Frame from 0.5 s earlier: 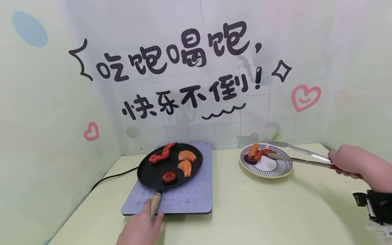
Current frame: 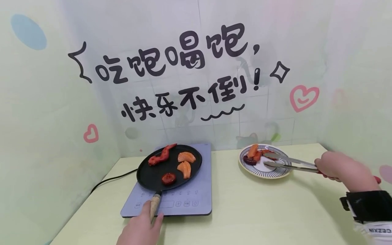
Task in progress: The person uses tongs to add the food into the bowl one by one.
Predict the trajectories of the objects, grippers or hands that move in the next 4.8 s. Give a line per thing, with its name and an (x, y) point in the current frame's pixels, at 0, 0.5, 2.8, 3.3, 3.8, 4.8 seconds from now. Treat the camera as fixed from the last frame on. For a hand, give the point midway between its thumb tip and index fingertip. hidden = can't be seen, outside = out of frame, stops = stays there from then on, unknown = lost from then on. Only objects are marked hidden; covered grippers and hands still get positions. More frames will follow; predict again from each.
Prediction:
metal tongs with red handle: hidden (293, 167) hidden hidden (251, 168) (184, 178)
small orange-brown chicken piece: (257, 157) (257, 157) hidden hidden (212, 160) hidden

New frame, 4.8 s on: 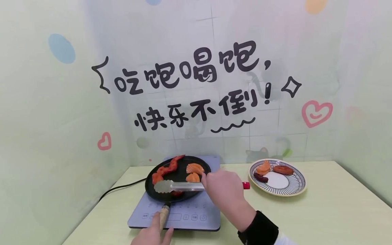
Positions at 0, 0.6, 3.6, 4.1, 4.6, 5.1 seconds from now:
metal tongs with red handle: (193, 186) (199, 180) hidden (299, 182) (299, 178) (301, 174)
dark purple octopus tentacle: (260, 178) (260, 178) (260, 178) (256, 173) (255, 170) (257, 164)

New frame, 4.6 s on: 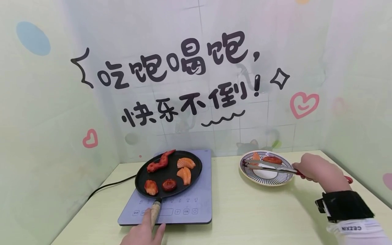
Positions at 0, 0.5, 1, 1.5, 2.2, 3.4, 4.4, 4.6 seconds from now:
metal tongs with red handle: (287, 169) (288, 166) (277, 161) (242, 164) (203, 162) (204, 165) (291, 172) (308, 174)
dark purple octopus tentacle: (245, 163) (247, 157) (236, 153) (196, 156) (159, 156) (143, 176) stops
right hand: (294, 172) (296, 170) (286, 165) (254, 163) (216, 161) (216, 161) unknown

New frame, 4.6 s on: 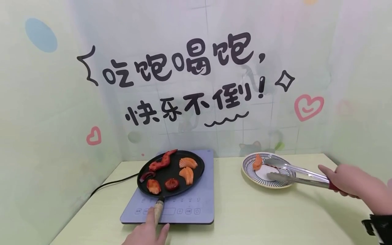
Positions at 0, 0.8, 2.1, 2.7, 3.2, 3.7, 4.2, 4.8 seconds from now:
metal tongs with red handle: (312, 177) (313, 167) (309, 180) (311, 179) (313, 177) (313, 176) (297, 175) (278, 175)
brown oval chicken wing: (275, 163) (275, 163) (279, 163) (277, 163) (278, 159) (277, 158) (261, 156) (241, 154)
right hand: (320, 178) (321, 179) (326, 201) (331, 201) (331, 199) (330, 196) unknown

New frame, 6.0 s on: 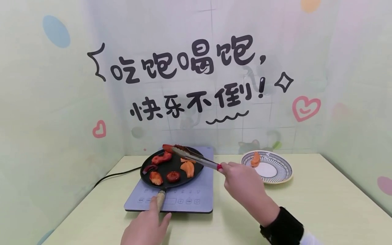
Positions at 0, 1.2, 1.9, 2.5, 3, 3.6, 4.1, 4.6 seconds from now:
metal tongs with red handle: (203, 161) (199, 170) (197, 171) (194, 171) (198, 168) (243, 131) (280, 153) (285, 167)
brown oval chicken wing: (173, 148) (173, 163) (173, 164) stops
right hand: (217, 172) (209, 177) (208, 179) (204, 175) (206, 174) (249, 142) (288, 165) (291, 173)

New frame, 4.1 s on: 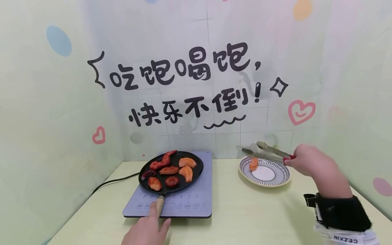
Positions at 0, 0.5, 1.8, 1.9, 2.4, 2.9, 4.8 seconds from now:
metal tongs with red handle: (277, 155) (282, 169) (280, 170) (279, 170) (280, 168) (282, 165) hidden
right hand: (285, 167) (289, 175) (286, 175) (286, 175) (287, 174) (288, 170) unknown

